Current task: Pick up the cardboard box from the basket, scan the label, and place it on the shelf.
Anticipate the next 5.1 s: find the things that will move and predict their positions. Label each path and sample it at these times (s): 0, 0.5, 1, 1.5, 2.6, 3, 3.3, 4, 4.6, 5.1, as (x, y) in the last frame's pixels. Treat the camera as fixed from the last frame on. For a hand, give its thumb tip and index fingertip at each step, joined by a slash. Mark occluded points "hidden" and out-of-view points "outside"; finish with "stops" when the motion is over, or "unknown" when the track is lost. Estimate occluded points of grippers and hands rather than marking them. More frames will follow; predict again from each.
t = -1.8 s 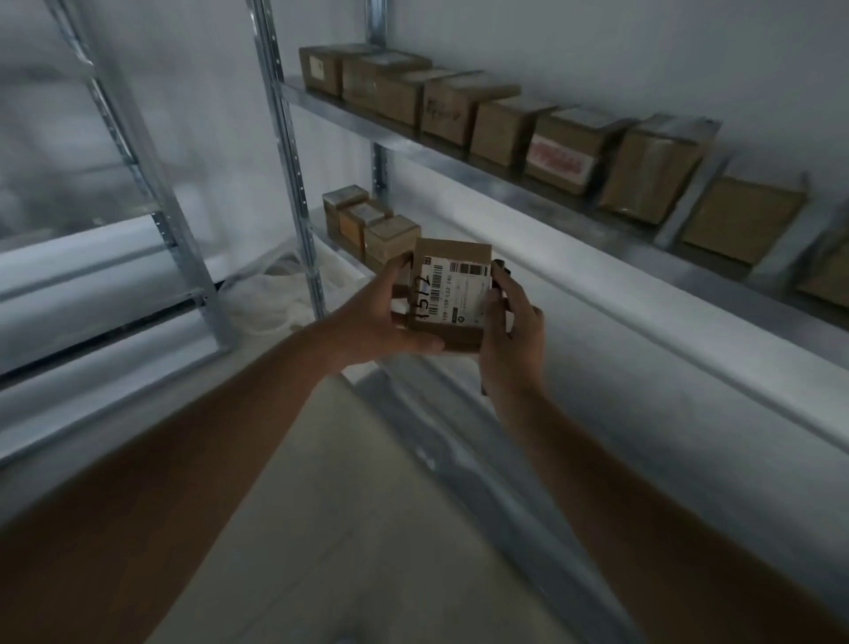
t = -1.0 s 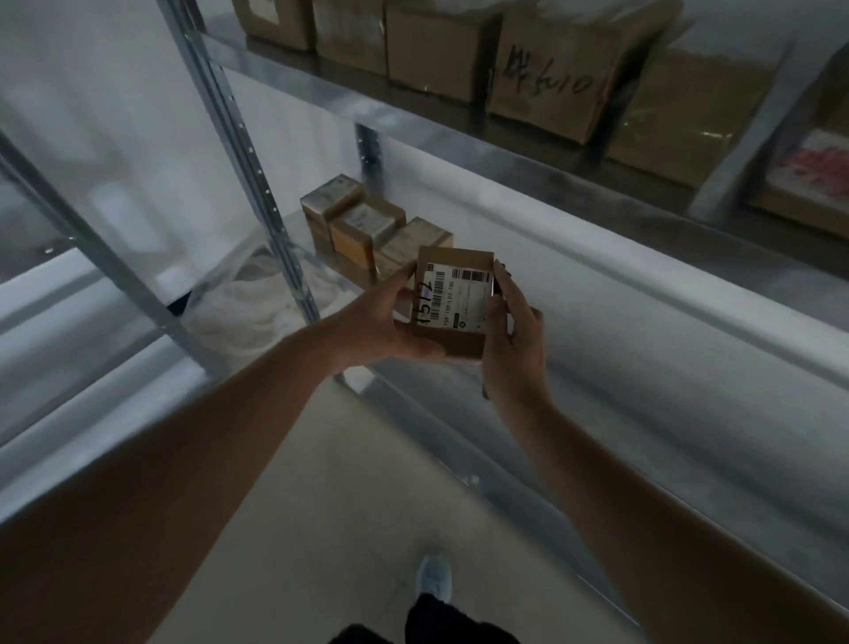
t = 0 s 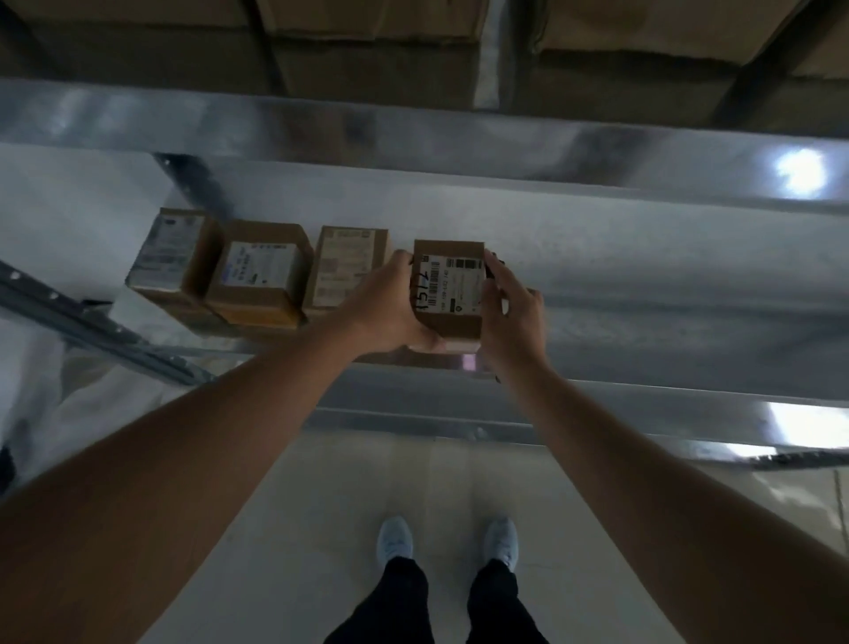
small cardboard box marked 1572: (448, 292) (446, 282) (443, 280) (445, 282) (651, 483) hidden hidden hidden hidden hidden
black handheld barcode scanner: (494, 267) (492, 262) (483, 262) (489, 271) outside hidden hidden hidden hidden hidden
left hand: (446, 348)/(422, 270) (442, 331)/(426, 273) (438, 328)/(420, 250) (440, 316)/(431, 264) outside outside unknown
right hand: (495, 276)/(494, 248) (486, 267)/(486, 240) (480, 270)/(480, 245) (487, 283)/(494, 256) outside unknown

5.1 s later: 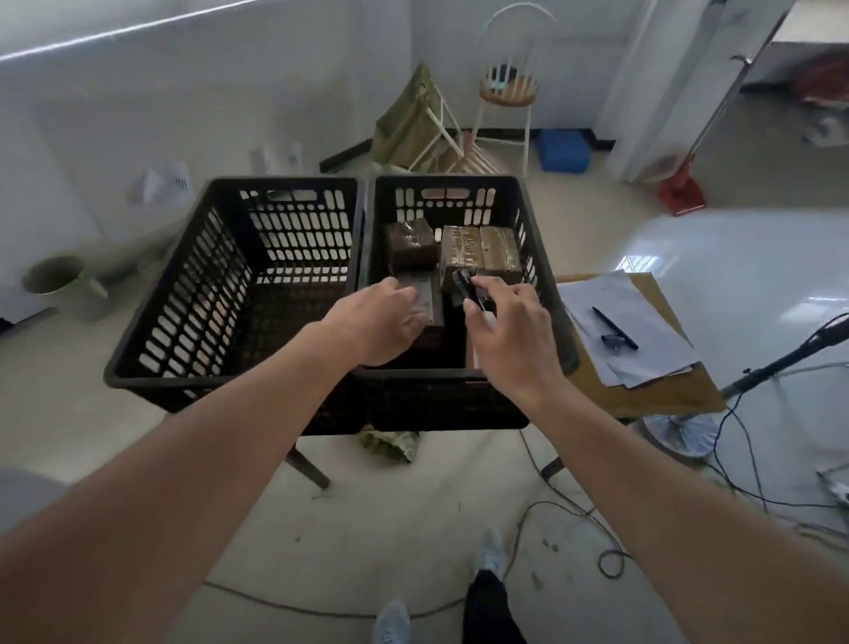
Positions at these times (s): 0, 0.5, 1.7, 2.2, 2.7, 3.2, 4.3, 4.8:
taped cardboard box with white shipping label: (419, 303) (419, 303) (427, 301) (435, 299) (441, 273) (428, 224) (373, 178) (337, 139)
black handheld barcode scanner: (470, 291) (464, 260) (467, 262) (473, 259) (480, 234) (466, 216) (425, 209) (405, 124)
left hand: (427, 312)/(414, 302) (433, 292)/(416, 285) (446, 323)/(376, 306) (426, 283)/(403, 272) (443, 268)/(422, 248) (418, 233)/(409, 198) (362, 191)/(357, 157) (310, 170)/(298, 120)
right hand: (468, 299)/(476, 278) (463, 267)/(464, 254) (467, 271)/(468, 257) (475, 259)/(472, 250) (485, 227)/(477, 221) (471, 217)/(461, 200) (427, 209)/(413, 190) (406, 126)/(409, 109)

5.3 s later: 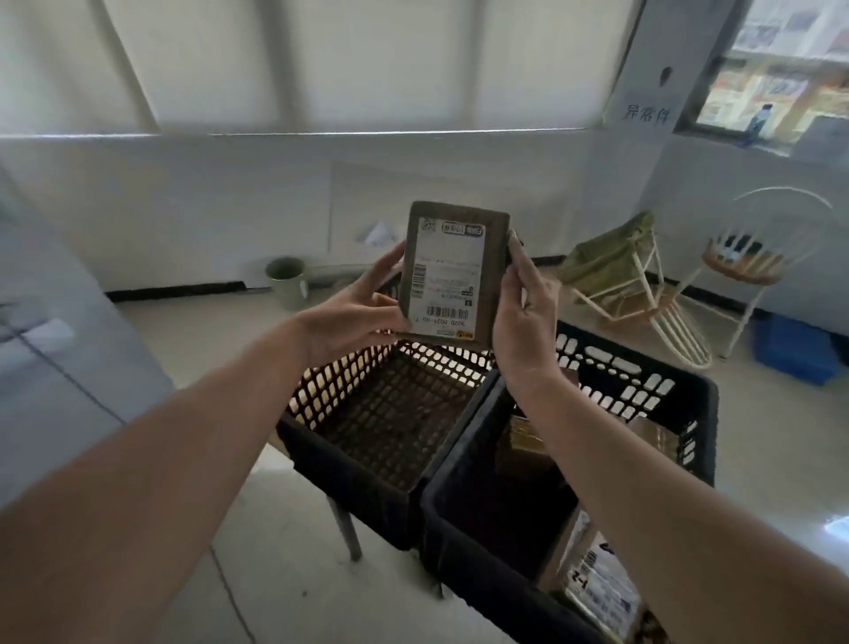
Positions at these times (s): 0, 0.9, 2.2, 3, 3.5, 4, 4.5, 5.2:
black handheld barcode scanner: (513, 247) outside hidden hidden hidden hidden hidden hidden
left hand: (411, 336)/(416, 245) outside unknown
right hand: (510, 267)/(507, 238) outside unknown

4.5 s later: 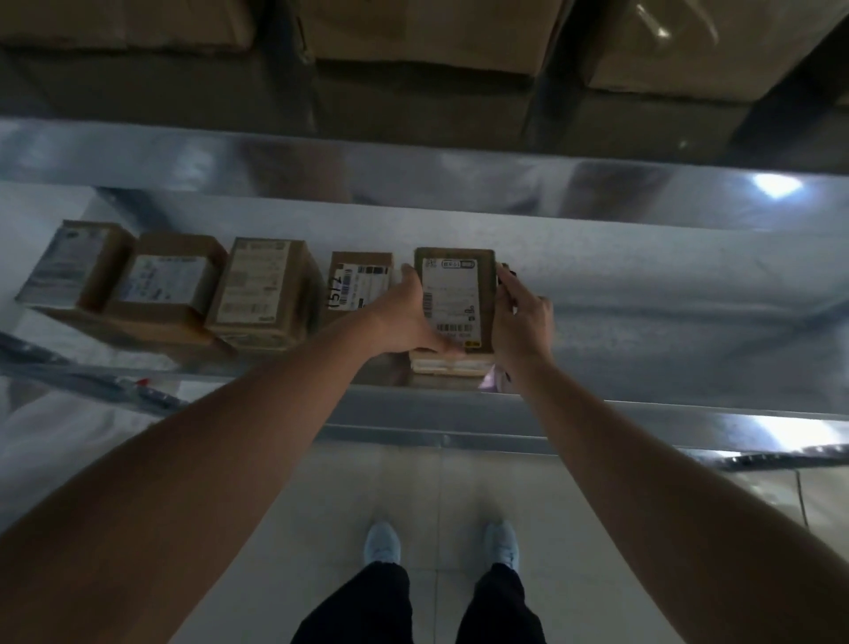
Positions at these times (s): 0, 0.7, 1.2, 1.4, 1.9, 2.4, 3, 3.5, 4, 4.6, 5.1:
taped cardboard box with white shipping label: (454, 308) (462, 331) (462, 331) (462, 331) (462, 331) hidden hidden hidden hidden hidden hidden
black handheld barcode scanner: (507, 276) (531, 282) (724, 352) outside hidden hidden hidden hidden hidden hidden hidden
left hand: (463, 357)/(422, 273) (456, 294)/(438, 234) (618, 339)/(634, 255) (814, 431)/(793, 350) outside unknown
right hand: (503, 278)/(500, 264) (529, 287)/(540, 256) (708, 381)/(710, 323) outside unknown

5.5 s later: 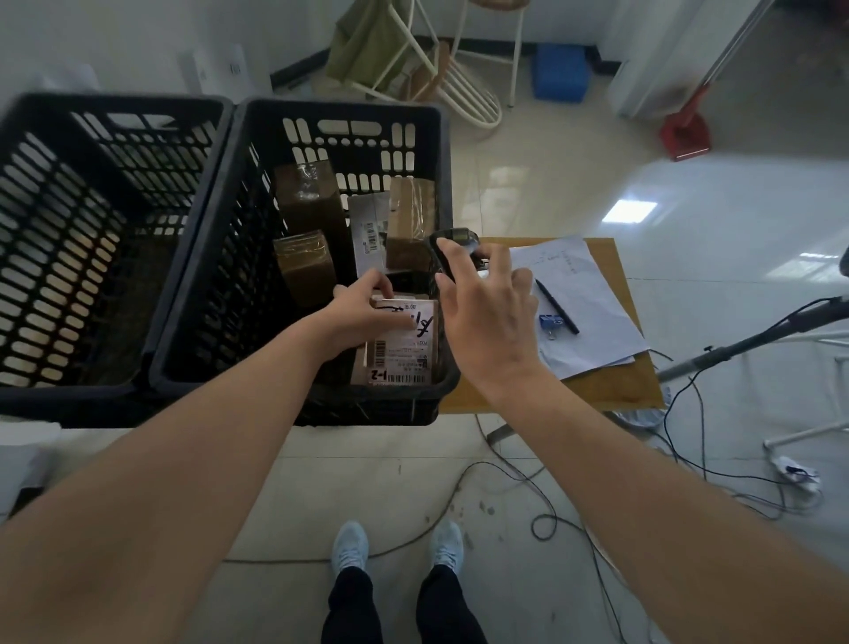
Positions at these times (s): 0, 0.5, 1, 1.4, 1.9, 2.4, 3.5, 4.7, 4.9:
cardboard box with black handwriting and 1-2 on label: (397, 343) (376, 316) (289, 237) (241, 170) (229, 138) (198, 152) (136, 196) hidden hidden
black handheld barcode scanner: (452, 252) (416, 266) (361, 275) (342, 256) (340, 239) (295, 235) (272, 289) outside hidden
left hand: (413, 326)/(390, 301) (380, 278)/(363, 240) (266, 217)/(261, 166) (225, 175)/(192, 103) (212, 169)/(168, 70) (187, 178)/(164, 85) (113, 183)/(104, 90) unknown
right hand: (445, 276)/(450, 234) (419, 283)/(426, 240) (366, 294)/(359, 249) (347, 271)/(336, 227) (338, 251)/(332, 212) (287, 246)/(288, 211) (266, 313)/(301, 286) outside unknown

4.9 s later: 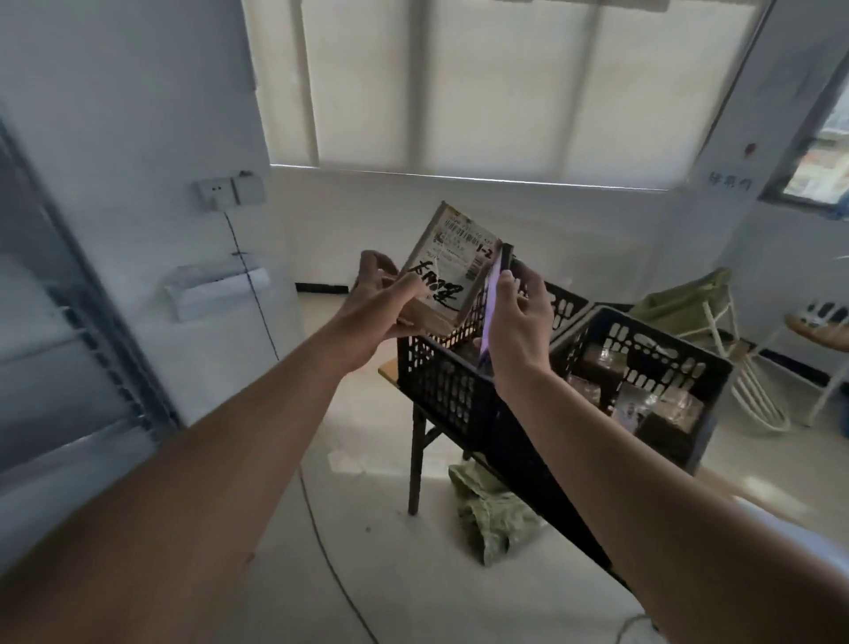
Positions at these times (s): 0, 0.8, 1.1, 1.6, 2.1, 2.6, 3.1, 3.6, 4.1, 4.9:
cardboard box with black handwriting and 1-2 on label: (448, 268) outside outside outside hidden outside outside outside outside outside
black handheld barcode scanner: (501, 276) (38, 289) outside outside outside outside outside outside outside outside
left hand: (428, 290)/(398, 272) outside outside outside unknown
right hand: (509, 273)/(509, 261) (46, 311)/(49, 268) outside outside outside outside outside outside outside outside

